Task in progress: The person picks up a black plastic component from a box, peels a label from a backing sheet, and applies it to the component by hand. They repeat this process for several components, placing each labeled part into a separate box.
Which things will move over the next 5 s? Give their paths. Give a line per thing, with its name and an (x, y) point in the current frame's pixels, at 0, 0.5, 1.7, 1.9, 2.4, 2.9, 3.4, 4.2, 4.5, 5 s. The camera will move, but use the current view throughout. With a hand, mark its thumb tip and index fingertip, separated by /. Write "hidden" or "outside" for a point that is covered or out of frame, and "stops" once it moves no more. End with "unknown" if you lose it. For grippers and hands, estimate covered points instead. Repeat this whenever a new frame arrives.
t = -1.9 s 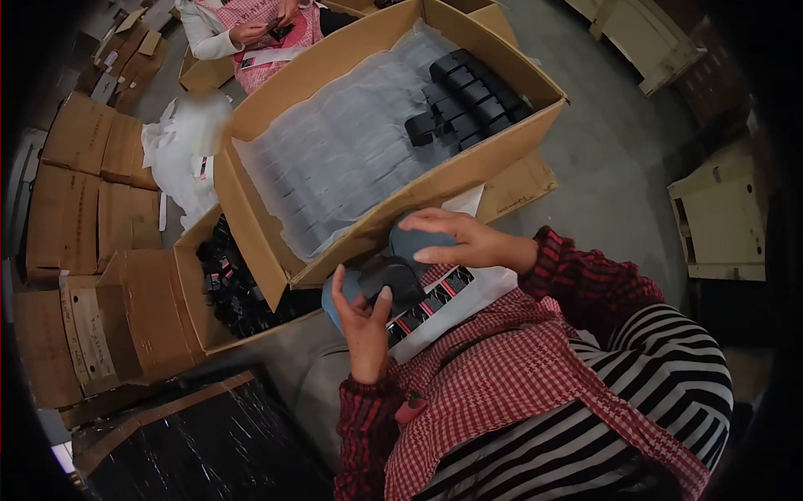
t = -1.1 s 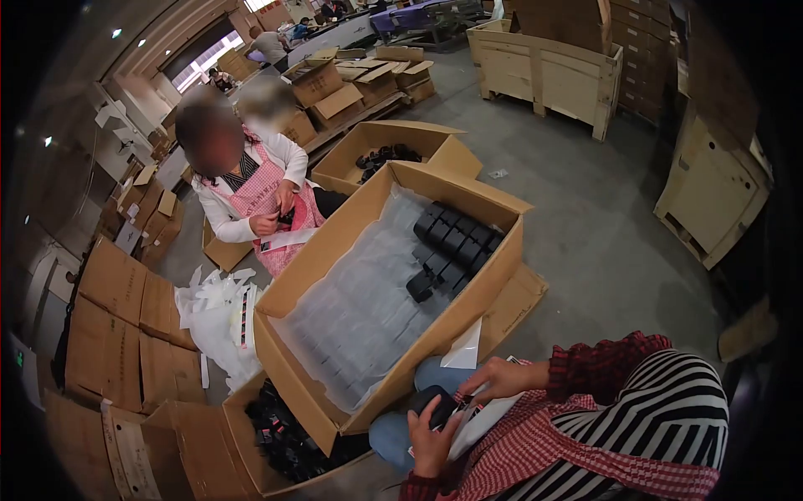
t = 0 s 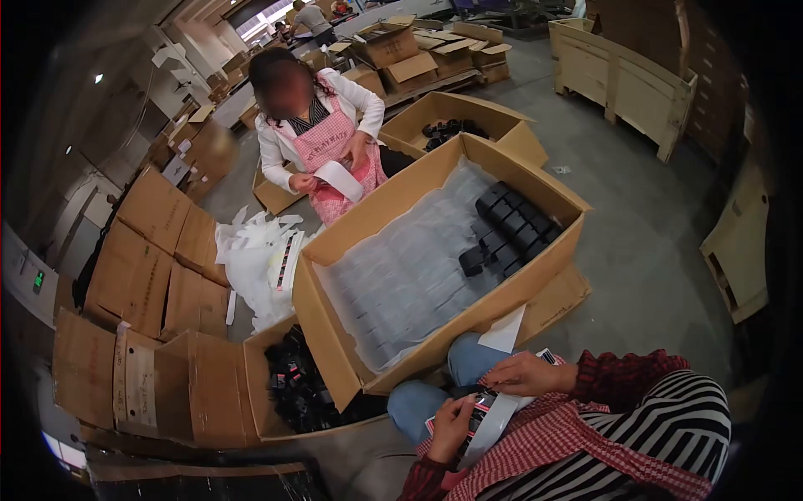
black plastic component: (462, 400) (467, 405) (429, 388) stops
white label backing strip: (489, 420) (501, 414) (464, 409) stops
black and red label: (482, 402) (496, 389) (421, 393) stops
left hand: (473, 398)/(476, 396) (475, 408)/(472, 410) (442, 401)/(402, 380) stops
right hand: (496, 391)/(488, 384) (517, 385)/(512, 385) (436, 383)/(439, 380) (436, 385)/(439, 382) (438, 386)/(438, 380) (439, 384)/(453, 383) (437, 382)/(454, 382) (436, 387)/(449, 384) (433, 385)/(440, 375) (429, 384)/(426, 369)

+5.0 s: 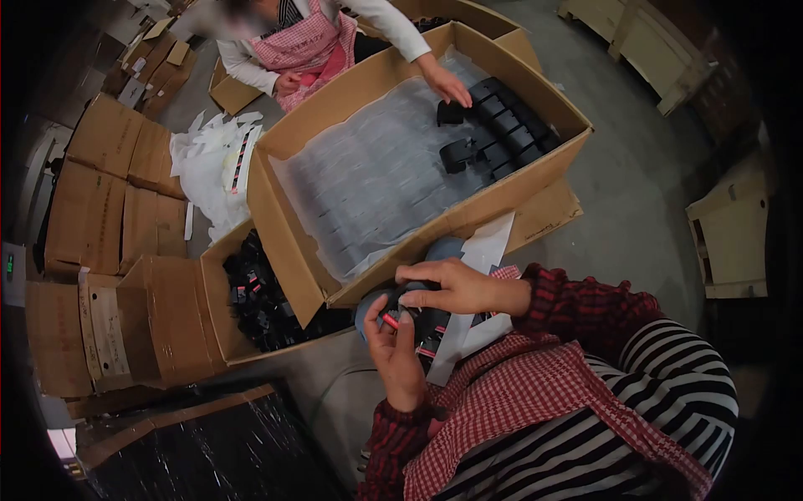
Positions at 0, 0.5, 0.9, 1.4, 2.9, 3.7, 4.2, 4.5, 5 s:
black plastic component: (406, 308) (239, 328) hidden hidden hidden hidden hidden hidden hidden
black plastic component: (455, 155) (448, 159) (410, 170) (403, 279) (421, 309) (426, 323) (428, 322) hidden hidden
white label backing strip: (454, 328) (454, 328) (454, 328) (454, 328) (454, 334) (458, 331) (459, 331) (464, 332) (467, 340)
black and red label: hidden hidden hidden hidden (433, 309) (448, 304) (447, 298) (449, 304) (447, 308)
left hand: (401, 312)/(384, 299) (250, 323)/(236, 330) (331, 295)/(333, 283) (407, 298)/(405, 264) (443, 315)/(434, 302) (442, 310)/(437, 303) (443, 306)/(439, 305) (440, 303)/(447, 318) (445, 321)/(454, 328)
right hand: (409, 302)/(403, 282) (456, 166)/(440, 143) (436, 174)/(410, 157) (437, 242)/(405, 205) (459, 312)/(443, 285) (462, 305)/(453, 290) (463, 301)/(456, 287) (460, 296)/(453, 282) (483, 302)/(478, 299)

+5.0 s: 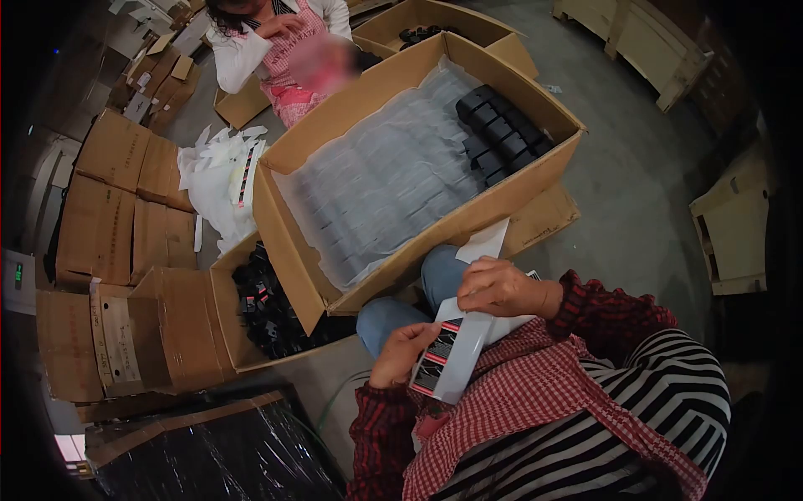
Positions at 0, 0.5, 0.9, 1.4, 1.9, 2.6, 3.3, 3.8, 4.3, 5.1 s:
black and red label: (434, 314) (429, 319) (425, 324) (391, 333) stops
left hand: (436, 327)/(446, 334) (433, 345)/(431, 339) (406, 330)/(368, 291) (415, 338)/(357, 300) (417, 337)/(372, 301) (423, 339)/(375, 297) (427, 342)/(379, 299) (427, 341)/(380, 299) (429, 341)/(383, 300) (429, 343)/(387, 305)
right hand: (472, 308)/(466, 305) (486, 291)/(483, 286) (447, 307)/(439, 300) (408, 319)/(397, 313) (409, 323)/(401, 311) (408, 315)/(405, 307) (410, 317)/(407, 306) stops

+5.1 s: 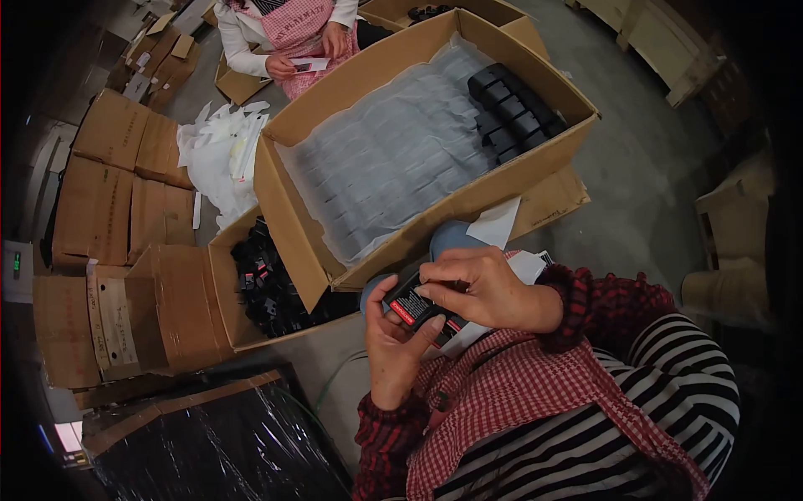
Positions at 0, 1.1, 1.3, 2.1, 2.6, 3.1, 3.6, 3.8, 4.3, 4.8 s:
black plastic component: (415, 302) (424, 288) (419, 290) (289, 300) hidden hidden hidden hidden hidden hidden
black plastic component: hidden hidden hidden hidden (452, 157) (445, 167) (442, 261) (444, 271) (456, 269) (435, 291)
left hand: (445, 321)/(399, 279) (421, 298)/(397, 274) (419, 306)/(393, 272) (280, 287)/(280, 290) (258, 302)/(257, 310) (329, 296)/(327, 291) (429, 266)/(436, 248) (425, 271)/(432, 257) (418, 285)/(423, 274) (445, 300)/(437, 283)
right hand: (430, 293)/(428, 282) (424, 294)/(418, 263) (417, 284)/(407, 260) (450, 194)/(445, 189) (482, 163)/(469, 152) (456, 179)/(442, 154) (475, 247)/(439, 233) (483, 262)/(440, 235) (458, 279)/(431, 232) (446, 272)/(441, 257)

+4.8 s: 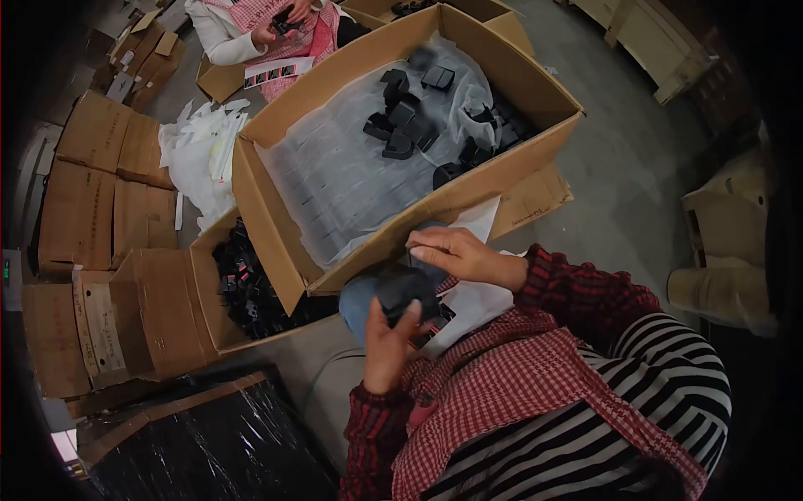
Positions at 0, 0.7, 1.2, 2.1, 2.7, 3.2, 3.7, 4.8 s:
black plastic component: (408, 298) (405, 299) (395, 283) (399, 279) hidden hidden (373, 303) (375, 299)
white label backing strip: (462, 311) (436, 301) (431, 304) (441, 306) (453, 311) (448, 308) (440, 328) (440, 328)
black and red label: hidden hidden (403, 298) (411, 285) (439, 300) (442, 281) (370, 311) (366, 306)
left hand: (418, 307)/(411, 289) (419, 313)/(411, 294) (419, 298)/(417, 296) (415, 287)/(423, 288) (420, 301)/(425, 309) (407, 312)/(404, 312) (385, 321)/(325, 293) (390, 311)/(378, 290)
right hand: (420, 278)/(415, 262) (455, 307)/(438, 286) (439, 296)/(422, 265) (436, 283)/(423, 260) (465, 290)/(458, 289) (459, 278)/(458, 273) (390, 299)/(391, 296) (385, 289)/(385, 284)

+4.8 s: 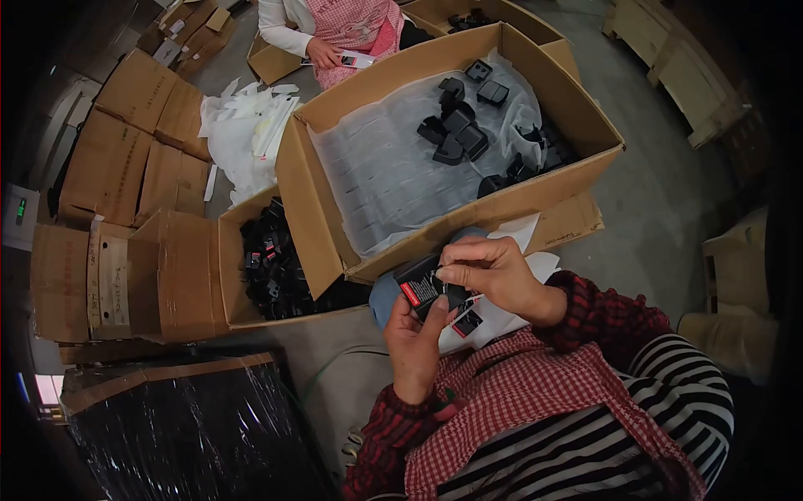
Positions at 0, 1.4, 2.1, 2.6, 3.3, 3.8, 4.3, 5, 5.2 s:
black plastic component: (429, 284) (428, 285) (429, 284) (427, 289) (429, 296) (265, 269) hidden hidden hidden
black plastic component: (492, 187) (492, 187) (492, 187) (492, 187) (492, 187) (492, 187) (485, 194) (469, 260) (457, 279)
black and red label: (420, 289) (419, 288) (422, 288) (418, 291) (415, 297) (259, 276) hidden hidden hidden
left hand: (440, 299)/(431, 277) (440, 299)/(432, 278) (440, 302)/(432, 279) (422, 290)/(427, 279) (425, 289)/(431, 282) (255, 283)/(263, 275) (374, 270)/(375, 261) (473, 273)/(467, 249) (459, 285)/(454, 264)
right hand: (444, 274)/(443, 270) (443, 279)/(441, 270) (445, 284)/(443, 271) (443, 279)/(444, 261) (432, 284)/(422, 265) (487, 183)/(475, 175) (494, 190)/(480, 181) (475, 265)/(465, 236) (455, 253)/(460, 231)

